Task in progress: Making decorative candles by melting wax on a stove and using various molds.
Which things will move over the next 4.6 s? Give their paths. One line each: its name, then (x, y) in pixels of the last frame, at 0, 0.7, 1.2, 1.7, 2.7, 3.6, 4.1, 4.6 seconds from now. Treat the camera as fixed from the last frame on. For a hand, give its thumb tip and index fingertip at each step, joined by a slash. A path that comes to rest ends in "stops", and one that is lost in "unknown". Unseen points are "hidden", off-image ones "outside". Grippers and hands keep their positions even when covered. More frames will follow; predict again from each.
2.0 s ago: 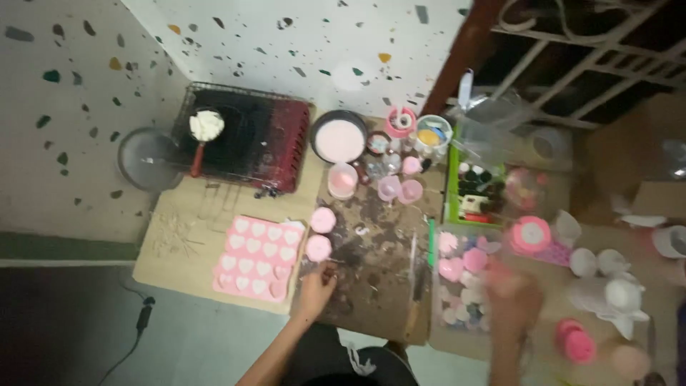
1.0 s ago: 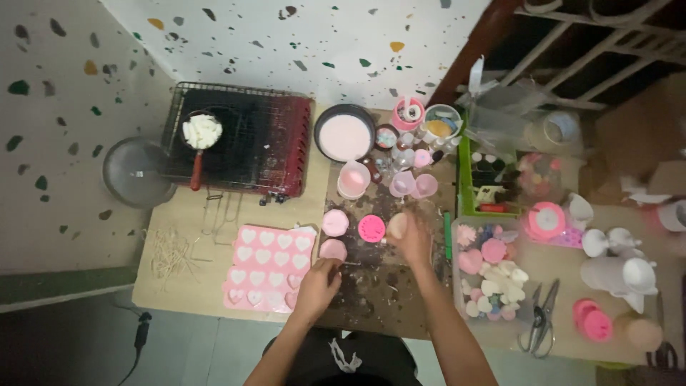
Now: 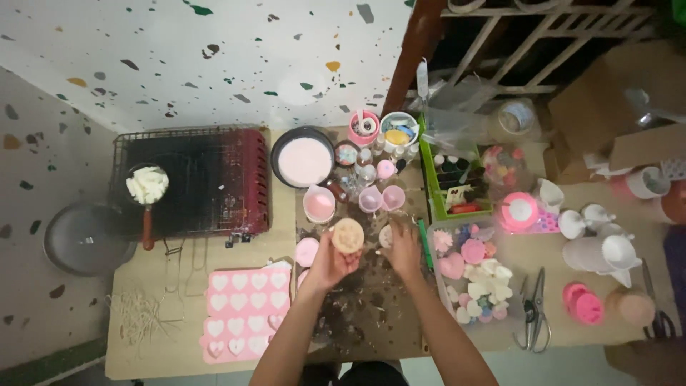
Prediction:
hot pink round silicone mold: (346, 240) (350, 240) (341, 232) (334, 227) stops
hot pink round silicone mold: (588, 309) (588, 309) (588, 309) (588, 309) (571, 300) (371, 265) (366, 252) (363, 252)
hot pink round silicone mold: (577, 297) (577, 297) (577, 297) (577, 297) (560, 291) (342, 270) (343, 257) hidden
beige round silicone mold: (347, 235) (375, 238) (365, 233) (364, 228) stops
left hand: (332, 228)/(356, 233) (363, 242)/(350, 237) (345, 250)/(342, 220) (356, 267)/(352, 248) (400, 307)/(397, 305) (343, 273)/(336, 267) (345, 265)/(339, 239) (355, 253)/(352, 235)
right hand: (381, 252)/(393, 219) (369, 254)/(378, 224) (363, 247)/(376, 221) (400, 284)/(408, 285) (540, 302)/(564, 282) (364, 281)/(376, 243) (358, 267)/(379, 237) (377, 254)/(389, 232)

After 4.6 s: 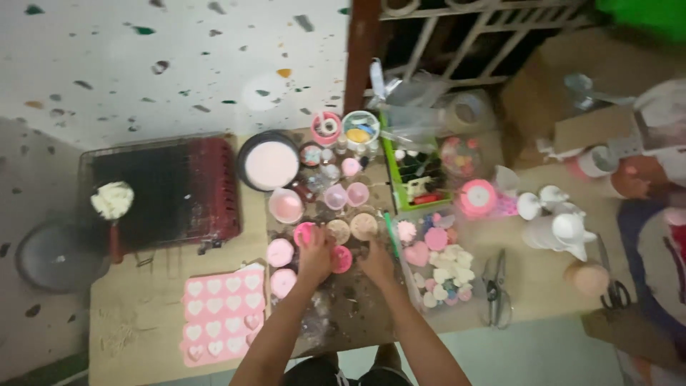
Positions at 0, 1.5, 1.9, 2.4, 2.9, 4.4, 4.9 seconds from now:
beige round silicone mold: (592, 280) (514, 277) (391, 267) (376, 255) stops
beige round silicone mold: hidden hidden (348, 315) (329, 302) (328, 294) (321, 296) (331, 287)
beige round silicone mold: hidden (585, 279) (585, 279) (585, 279) (594, 273) (352, 292) (358, 282)
left hand: (338, 253)/(333, 236) (419, 288)/(428, 288) (334, 301)/(354, 300) (322, 295)/(325, 293) (325, 295)/(313, 281) (314, 311)/(315, 298) (310, 303)/(311, 297)
right hand: (359, 253)/(370, 231) (509, 291)/(517, 269) (383, 282)/(390, 254) (370, 267)/(384, 237) (579, 283)/(590, 285) (367, 291)/(369, 284) (364, 285)/(369, 279)

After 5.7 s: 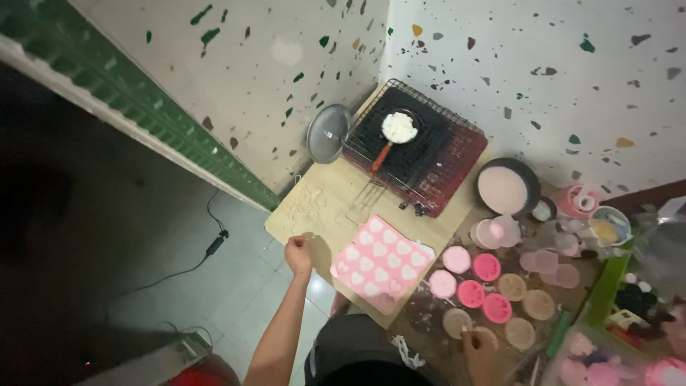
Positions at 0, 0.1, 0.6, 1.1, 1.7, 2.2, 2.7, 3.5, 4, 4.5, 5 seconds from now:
black-handled scissors: outside outside outside outside outside outside outside outside (655, 385) (654, 385) outside
length of white wick string: hidden hidden hidden (294, 193) hidden hidden hidden (581, 338) (591, 356) (596, 351) (574, 353)
loose bundle of wick strings: (308, 204) (308, 204) (311, 190) (304, 198) hidden hidden hidden (321, 208) stops
left hand: (307, 238)/(304, 237) (306, 228)/(302, 225) (315, 204)/(302, 197) (293, 191)/(298, 192) (301, 185)/(297, 186) (324, 179)/(315, 185) unknown
right hand: (465, 332)/(469, 337) (466, 336)/(469, 339) (462, 367)/(465, 367) (468, 385)/outside outside outside outside outside (616, 371)/(653, 375) (619, 368)/(660, 378) (602, 370)/(640, 371)

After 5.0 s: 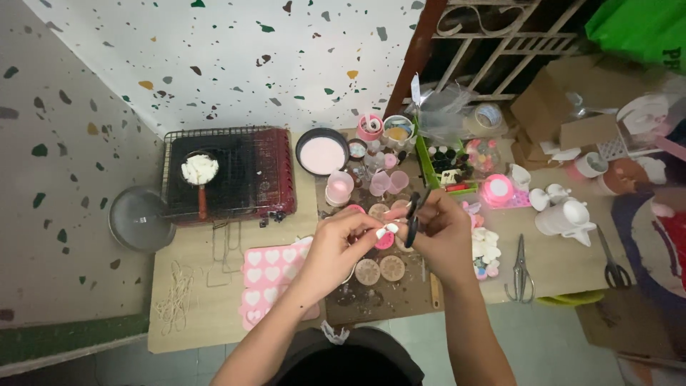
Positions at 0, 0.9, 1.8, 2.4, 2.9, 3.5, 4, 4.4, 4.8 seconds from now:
black-handled scissors: (414, 218) (400, 267) (405, 277) (400, 281) (440, 277) (417, 275) (386, 282) (349, 271) (384, 261)
length of white wick string: (377, 234) (351, 259) (339, 281) (325, 292) (284, 292) (232, 289) (207, 318) (286, 303) (354, 264)
left hand: (376, 234)/(381, 229) (364, 235)/(365, 228) (362, 250)/(359, 238) (356, 264)/(371, 240) (296, 261)/(303, 238) (239, 303)/(234, 296) (211, 321)/(203, 312) (288, 282)/(276, 256) (352, 268)/(350, 236)
right hand: (395, 228)/(410, 209) (408, 289)/(421, 275) (411, 289)/(419, 294) (412, 296)/(410, 297) (459, 274)/(444, 284) (424, 278)/(419, 289) (384, 276)/(382, 284) (337, 282)/(349, 270) (366, 265)/(378, 255)

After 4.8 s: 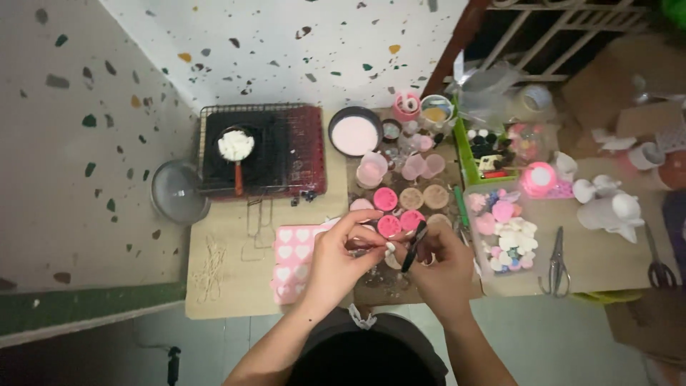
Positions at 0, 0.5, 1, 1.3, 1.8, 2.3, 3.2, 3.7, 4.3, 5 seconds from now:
black-handled scissors: (415, 244) (439, 269) (424, 266) (425, 269) (426, 284) (452, 267) (476, 261) (476, 251) (459, 292) (441, 276)
length of white wick string: (384, 247) (386, 239) (388, 242) (388, 245) (366, 276) (380, 272) (425, 275) (434, 269) (430, 235) (409, 238)
left hand: (382, 251)/(381, 218) (390, 233)/(396, 226) (389, 237)/(396, 230) (388, 243)/(393, 236) (389, 257)/(406, 242) (398, 254)/(425, 212) (374, 273)/(376, 267) (419, 245)/(426, 256) (423, 235)/(426, 226) (417, 241)/(420, 232)
right hand: (395, 248)/(409, 238) (435, 265)/(442, 256) (431, 285)/(439, 282) (431, 287)/(436, 286) (431, 301)/(443, 302) (423, 278)/(439, 264) (455, 269)/(463, 263) (452, 263)/(464, 254) (454, 304)/(463, 294) (443, 293)/(446, 290)

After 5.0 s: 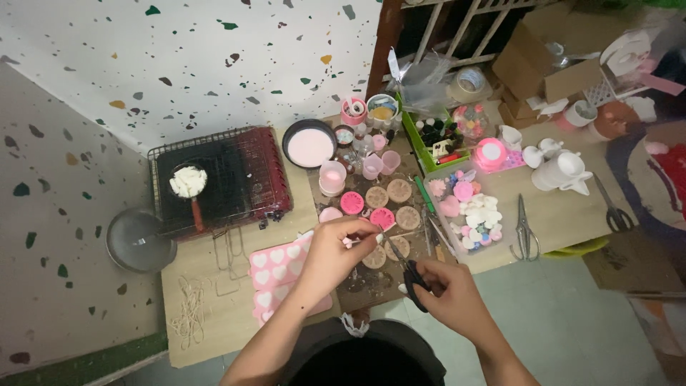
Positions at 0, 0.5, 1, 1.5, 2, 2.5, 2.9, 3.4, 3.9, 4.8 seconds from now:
black-handled scissors: (408, 269) (415, 278) (416, 293) (434, 281) (444, 240) (415, 218) (412, 213) (409, 213) (419, 245) (420, 259)
length of white wick string: (366, 239) (354, 263) (345, 275) (357, 284) (377, 233) (390, 215) (383, 220) (389, 208) (374, 215) (380, 227)
left hand: (374, 240)/(376, 232) (357, 241)/(372, 216) (362, 264)/(381, 248) (355, 283)/(358, 275) (373, 224)/(370, 205) (395, 196)/(388, 177) (387, 197)/(380, 183) (384, 215)/(376, 192) (371, 210)/(360, 174) (377, 226)/(376, 185)
right hand: (413, 286)/(415, 282) (417, 298)/(422, 296) (421, 308)/(429, 312) (438, 293)/(438, 301) (429, 254)/(435, 252) (400, 226)/(408, 218) (391, 225)/(400, 214) (389, 223)/(399, 214) (420, 261)/(424, 241) (423, 270)/(431, 268)

